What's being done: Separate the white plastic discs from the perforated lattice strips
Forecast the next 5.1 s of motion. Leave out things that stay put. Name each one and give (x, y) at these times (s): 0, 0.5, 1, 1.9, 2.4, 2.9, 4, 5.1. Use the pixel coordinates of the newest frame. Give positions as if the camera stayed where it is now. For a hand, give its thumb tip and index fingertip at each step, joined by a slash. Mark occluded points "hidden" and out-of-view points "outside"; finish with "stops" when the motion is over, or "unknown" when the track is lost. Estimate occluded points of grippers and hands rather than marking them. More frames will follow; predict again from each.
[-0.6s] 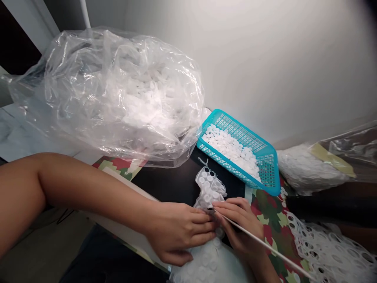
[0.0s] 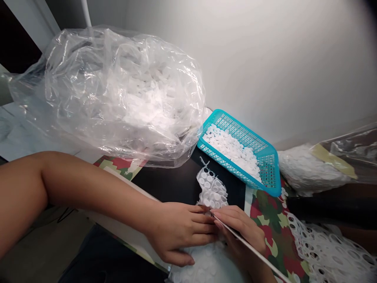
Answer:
long flat white scraper stick: (250, 247) (248, 247) (240, 248) (252, 249) (234, 250) (264, 239) (248, 251) (272, 250)
left hand: (193, 265)/(219, 240) (194, 266)/(220, 240) (195, 265)/(220, 241) (193, 256)/(205, 243) (192, 255)/(205, 243) stops
right hand: (220, 221)/(215, 217) (216, 217)/(208, 215) (217, 218)/(209, 209) (214, 222)/(208, 221) (216, 222)/(206, 214) (222, 221)/(217, 223) (219, 226)/(212, 225) (229, 226)/(224, 225)

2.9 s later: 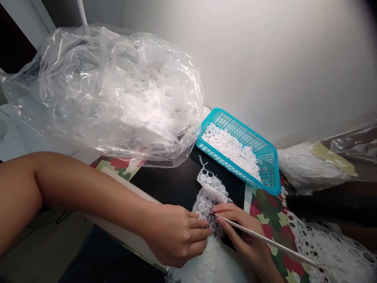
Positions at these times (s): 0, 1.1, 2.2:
long flat white scraper stick: (263, 238) (248, 251) (272, 250)
right hand: (221, 221)/(216, 223) (218, 226)/(212, 225) (228, 226)/(223, 225)

